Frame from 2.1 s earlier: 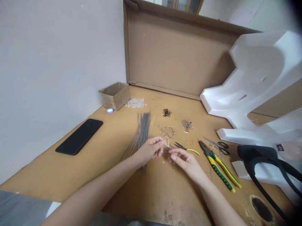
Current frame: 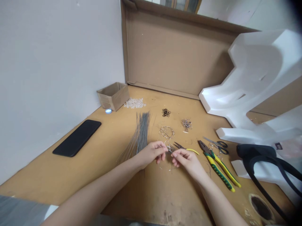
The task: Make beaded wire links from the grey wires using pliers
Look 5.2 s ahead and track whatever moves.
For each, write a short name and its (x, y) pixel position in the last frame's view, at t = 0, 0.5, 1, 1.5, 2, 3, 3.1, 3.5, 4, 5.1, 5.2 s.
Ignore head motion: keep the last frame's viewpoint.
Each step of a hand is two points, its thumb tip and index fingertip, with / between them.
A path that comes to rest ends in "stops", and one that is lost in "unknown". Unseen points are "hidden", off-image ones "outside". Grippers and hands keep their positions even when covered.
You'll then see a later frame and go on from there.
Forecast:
beaded wire loop: (166, 157) (156, 138) (153, 136) (153, 137) (159, 140) (159, 141) (158, 141) (158, 141) (159, 142) (163, 146) (163, 149)
left hand: (168, 149)/(166, 152) (154, 130)/(151, 132) (150, 128)/(150, 130) (151, 128)/(149, 130) (154, 132)/(154, 134) (154, 132)/(154, 134) (154, 131)/(153, 134) (154, 132)/(154, 134) (154, 132)/(154, 134) (158, 136)/(159, 139) (160, 138)/(160, 142)
right hand: (174, 153)/(172, 157) (182, 153)/(180, 156) unknown

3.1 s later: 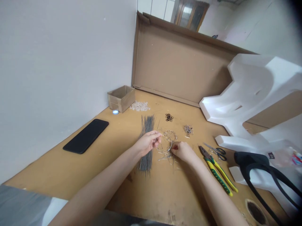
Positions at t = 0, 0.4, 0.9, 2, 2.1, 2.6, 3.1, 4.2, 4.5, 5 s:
beaded wire loop: (166, 143) (165, 143) (166, 144) (169, 148) (170, 151) (170, 151) (171, 157) (170, 158) stops
left hand: (162, 134)/(160, 137) (162, 134)/(161, 137) (162, 135)/(161, 137) (165, 139)/(165, 142) (167, 141)/(166, 144) (168, 142)/(167, 145) (171, 146)/(169, 149) (174, 150)/(171, 152) stops
right hand: (174, 150)/(173, 151) (176, 151)/(175, 153) (174, 151)/(172, 151) (179, 154)/(176, 155) (180, 153)/(177, 153) (183, 150)/(182, 150) (182, 149)/(181, 150) (185, 148)/(184, 149) (183, 148)/(182, 149) (181, 151)/(178, 152)

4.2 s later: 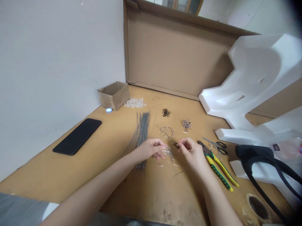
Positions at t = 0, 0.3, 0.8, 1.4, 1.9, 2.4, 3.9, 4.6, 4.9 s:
left hand: (168, 147)/(165, 149) (167, 148)/(165, 150) (167, 149)/(165, 151) (168, 149)/(165, 150) (167, 151)/(165, 152) (167, 152)/(166, 153) (169, 151)/(167, 154) (168, 147)/(167, 151) (169, 151)/(169, 154)
right hand: (181, 144)/(180, 145) (179, 144)/(178, 146) (176, 147)/(173, 148) (175, 148)/(174, 149) (174, 149)/(174, 150) (174, 148)/(173, 150) (177, 146)/(176, 145) (174, 146)/(173, 147) (174, 147)/(174, 150)

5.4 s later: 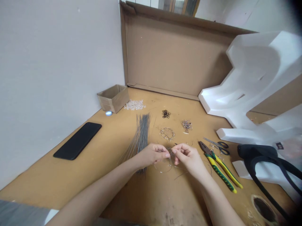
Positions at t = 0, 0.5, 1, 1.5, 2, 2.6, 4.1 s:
beaded wire loop: (165, 162) (165, 161) (165, 154) (160, 150) (163, 152) (166, 158) (166, 156)
left hand: (170, 155)/(168, 158) (170, 152)/(167, 157) (167, 146)/(164, 150) (159, 136)/(157, 141) (164, 142)/(161, 146) (168, 147)/(164, 152) (167, 146)/(164, 150)
right hand: (172, 150)/(172, 152) (172, 148)/(172, 152) (173, 147)/(170, 146) (161, 162)/(162, 161) (167, 152)/(169, 155) (173, 146)/(170, 148) (170, 152)/(174, 150)

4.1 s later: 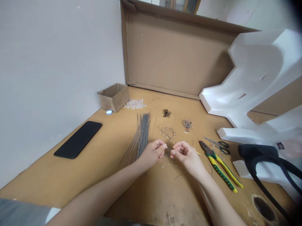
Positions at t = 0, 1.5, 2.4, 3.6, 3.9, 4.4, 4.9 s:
large green and yellow pliers: (218, 163) (218, 163) (214, 162) (209, 174) (194, 174) (192, 169) (192, 168)
beaded wire loop: (167, 156) (167, 155) (166, 156) (166, 158) (168, 162) stops
left hand: (167, 145)/(165, 149) (168, 145)/(170, 148) (168, 144)/(166, 148) (167, 147)/(167, 151) (169, 152)/(169, 155) (168, 151)/(165, 153) (168, 150)/(165, 153)
right hand: (171, 151)/(175, 149) (176, 145)/(177, 147) (209, 167)/(211, 153) (206, 179)/(195, 167) (195, 183)/(184, 169) (198, 179)/(185, 160) (198, 177)/(184, 157)

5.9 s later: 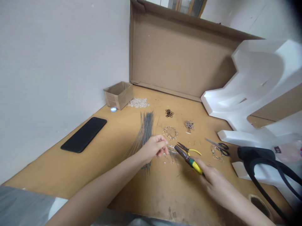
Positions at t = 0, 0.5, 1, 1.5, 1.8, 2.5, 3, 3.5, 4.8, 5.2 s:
large green and yellow pliers: (197, 167) (196, 167) (193, 165) (194, 165) (193, 163) (218, 141) (211, 142) stops
right hand: (203, 177)/(191, 159) (202, 175)/(189, 159) (200, 173)/(187, 157) (201, 172)/(188, 156) (200, 170)/(189, 156) (219, 143)/(215, 138) (204, 145)/(206, 137) (198, 155)/(193, 152) (186, 154)/(191, 156) (186, 156)/(190, 162)

